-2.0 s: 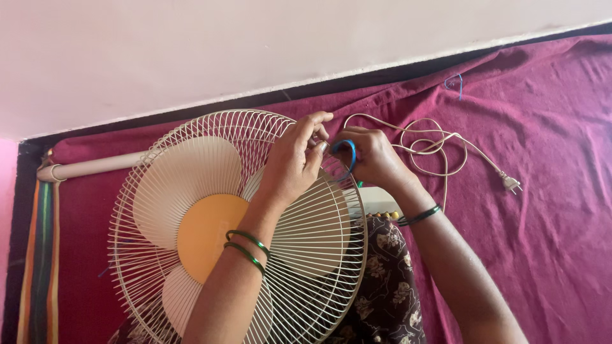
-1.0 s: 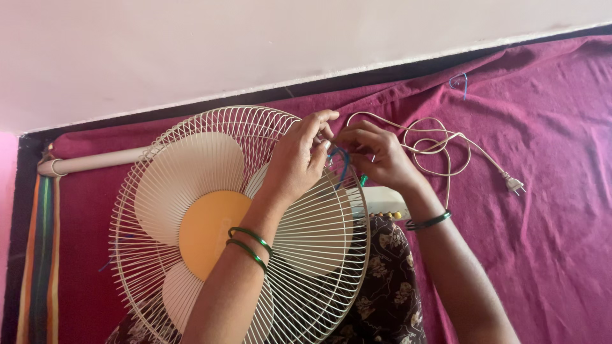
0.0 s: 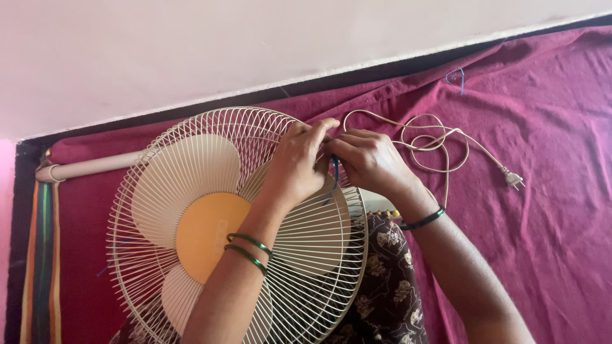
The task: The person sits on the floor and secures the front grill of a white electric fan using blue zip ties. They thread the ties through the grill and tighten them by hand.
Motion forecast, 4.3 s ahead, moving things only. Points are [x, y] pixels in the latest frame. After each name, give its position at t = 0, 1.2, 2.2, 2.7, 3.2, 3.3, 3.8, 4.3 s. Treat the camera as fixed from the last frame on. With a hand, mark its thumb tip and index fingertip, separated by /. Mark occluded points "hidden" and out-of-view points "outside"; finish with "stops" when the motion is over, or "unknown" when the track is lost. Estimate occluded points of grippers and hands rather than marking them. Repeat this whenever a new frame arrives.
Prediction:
blue zip tie: [336, 166] [335, 160] [329, 159] [326, 157] stops
left hand: [324, 158]/[337, 121] [329, 155]/[338, 153] [321, 152]/[333, 147] [326, 156]/[332, 148] [324, 152]/[325, 147] stops
right hand: [344, 153]/[330, 149] [356, 148]/[352, 149] [361, 148]/[354, 149] [346, 145]/[342, 147] [330, 158]/[327, 152] [333, 157]/[328, 152] [340, 154]/[328, 152] [335, 163]/[331, 153]

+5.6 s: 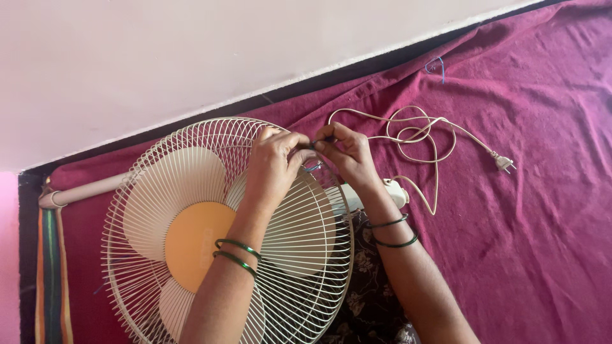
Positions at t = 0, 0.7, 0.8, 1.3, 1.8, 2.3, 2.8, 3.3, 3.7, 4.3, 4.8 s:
blue zip tie: [312, 157] [313, 153] [315, 152] [309, 145] [306, 144] [304, 144] [291, 141] [311, 146] [307, 143] [299, 143] [301, 143]
left hand: [313, 154]/[307, 141] [305, 150]/[311, 145] [310, 151]/[310, 147] [309, 142]/[306, 138] [301, 138]/[303, 136] [302, 137]/[301, 135] [286, 125]/[285, 124] [309, 144]/[306, 141] [307, 141]/[303, 138] [304, 135]/[301, 133] [301, 133]/[300, 130]
right hand: [318, 146]/[317, 141] [331, 146]/[322, 129] [336, 143]/[325, 125] [328, 162]/[322, 156] [321, 158]/[311, 154] [322, 161]/[319, 160] [320, 162]/[315, 158] [324, 161]/[313, 152] [327, 162]/[318, 151] [318, 158]/[317, 158] [321, 156]/[313, 149]

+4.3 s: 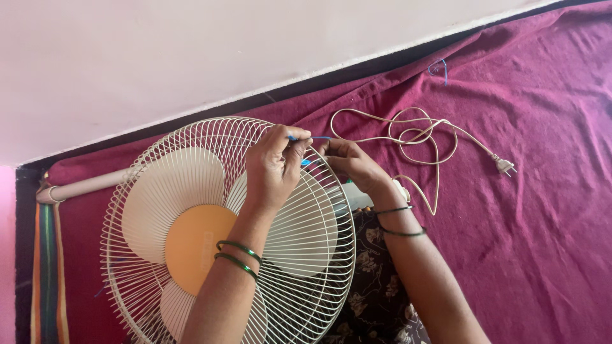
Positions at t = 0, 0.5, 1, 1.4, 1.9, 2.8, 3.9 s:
blue zip tie: [302, 145] [304, 145] [299, 143] [289, 140] [297, 160] hidden [309, 131]
left hand: [307, 137]/[305, 135] [304, 135]/[303, 131] [299, 134]/[297, 131] [295, 133]/[294, 128] [291, 150]/[299, 141] [282, 138]/[292, 117] [302, 145]/[313, 147]
right hand: [320, 160]/[319, 159] [322, 158]/[315, 150] [316, 153]/[302, 147] [316, 150]/[302, 144] [318, 153]/[304, 144] [301, 167]/[296, 161] [312, 140]/[298, 118]

